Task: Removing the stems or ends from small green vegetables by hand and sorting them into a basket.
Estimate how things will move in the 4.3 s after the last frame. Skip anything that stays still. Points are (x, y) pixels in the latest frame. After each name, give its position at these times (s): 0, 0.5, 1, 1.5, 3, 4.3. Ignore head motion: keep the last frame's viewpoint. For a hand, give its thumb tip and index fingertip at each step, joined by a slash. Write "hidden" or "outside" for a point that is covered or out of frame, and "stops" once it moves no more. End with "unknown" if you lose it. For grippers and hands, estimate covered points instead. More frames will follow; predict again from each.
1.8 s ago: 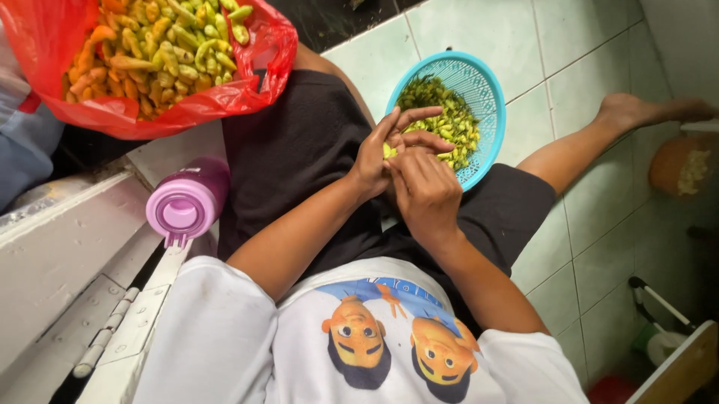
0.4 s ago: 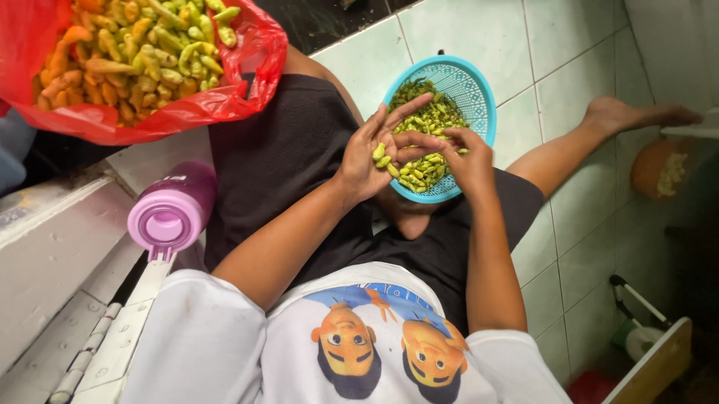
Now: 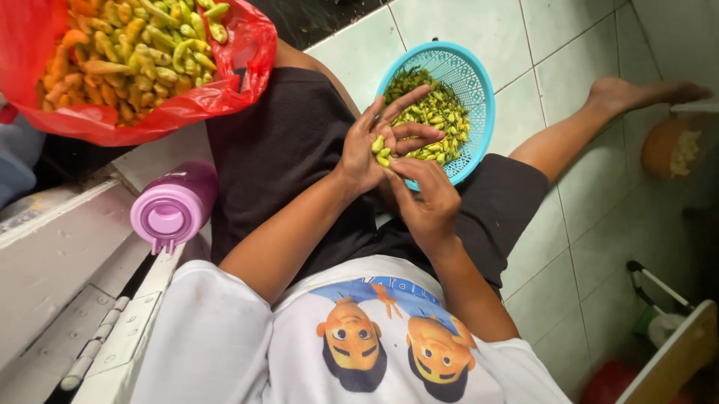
right hand: (382, 172)/(388, 167) (366, 171)/(373, 167) (432, 170)/(431, 167) (438, 136)/(436, 124) (465, 146)/(455, 147) (383, 165)/(383, 165)

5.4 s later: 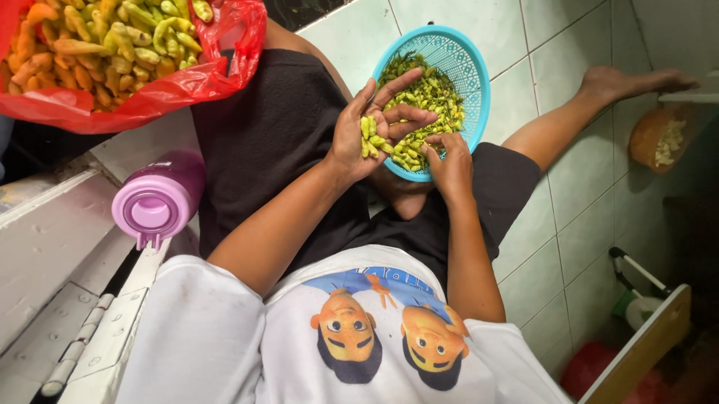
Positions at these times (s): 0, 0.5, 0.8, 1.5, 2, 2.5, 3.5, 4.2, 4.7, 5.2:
handful of small green chilies: (373, 139) (373, 139) (372, 139) (378, 148) (375, 143) (375, 141) (378, 145) (367, 78) (356, 0) hidden
left hand: (374, 80)/(418, 73) (374, 80)/(418, 73) (374, 82)/(421, 76) (382, 85)/(426, 83) (380, 85)/(423, 78) (378, 82)/(425, 75) (380, 81)/(432, 80) (410, 109)/(434, 78) (367, 88)/(403, 96) (360, 81)/(397, 90)
right hand: (425, 148)/(428, 143) (414, 164)/(413, 153) (375, 147)/(381, 145) (391, 154)/(388, 150) (417, 148)/(420, 141) (442, 151)/(446, 148) (406, 148)/(410, 145) (407, 129)/(394, 122) outside (473, 90)/(471, 85)

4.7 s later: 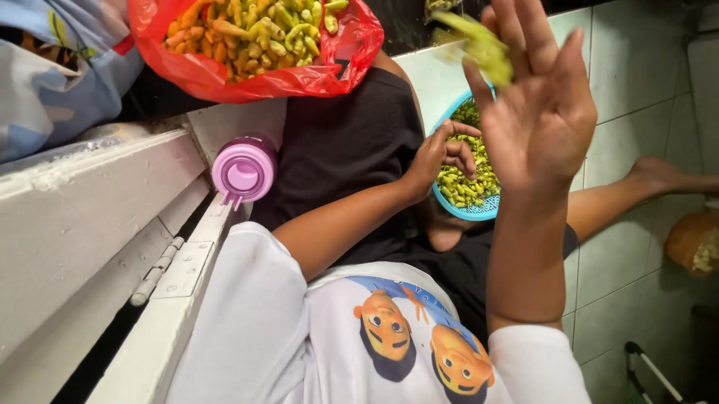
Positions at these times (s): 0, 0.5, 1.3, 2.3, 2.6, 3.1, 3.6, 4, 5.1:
few small green chilies: hidden hidden hidden (452, 166) (436, 171) (437, 189) (449, 171) (458, 170) (450, 164)
left hand: (449, 121)/(477, 137) (446, 114)/(475, 130) (443, 115)/(470, 127) (446, 118)/(476, 124) (448, 119)/(479, 124) (465, 122)/(503, 134) (467, 127)/(504, 137) (472, 130)/(511, 135) (461, 120)/(498, 119)
right hand: (578, 38)/outside (541, 147)/(539, 143) (477, 171)/(486, 155) (456, 177)/(460, 177) (437, 179)/(441, 184) (449, 193)/(448, 190) (444, 179)/(448, 180) (451, 179)/(462, 178) (476, 185)/(480, 171)

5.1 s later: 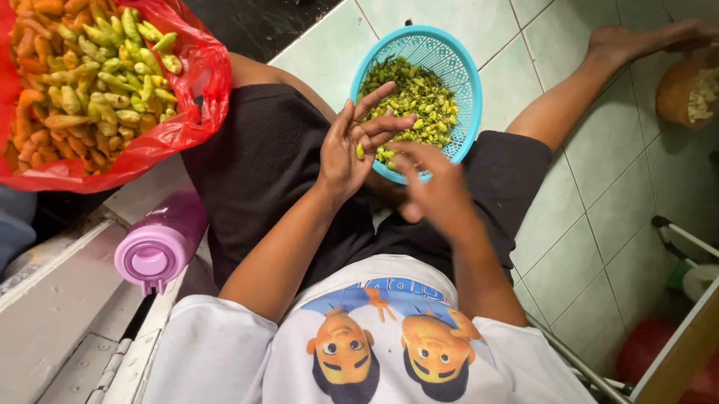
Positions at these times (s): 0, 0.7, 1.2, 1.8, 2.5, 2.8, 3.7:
left hand: (348, 102)/(389, 83) (335, 96)/(387, 78) (346, 100)/(393, 88) (357, 104)/(402, 89) (343, 99)/(389, 81) stops
right hand: (394, 161)/(392, 145) (436, 129)/(437, 129) (362, 163)/(358, 163) (362, 174)/(360, 172) (412, 135)/(407, 123) (414, 134)/(419, 132) (350, 156)/(348, 159)

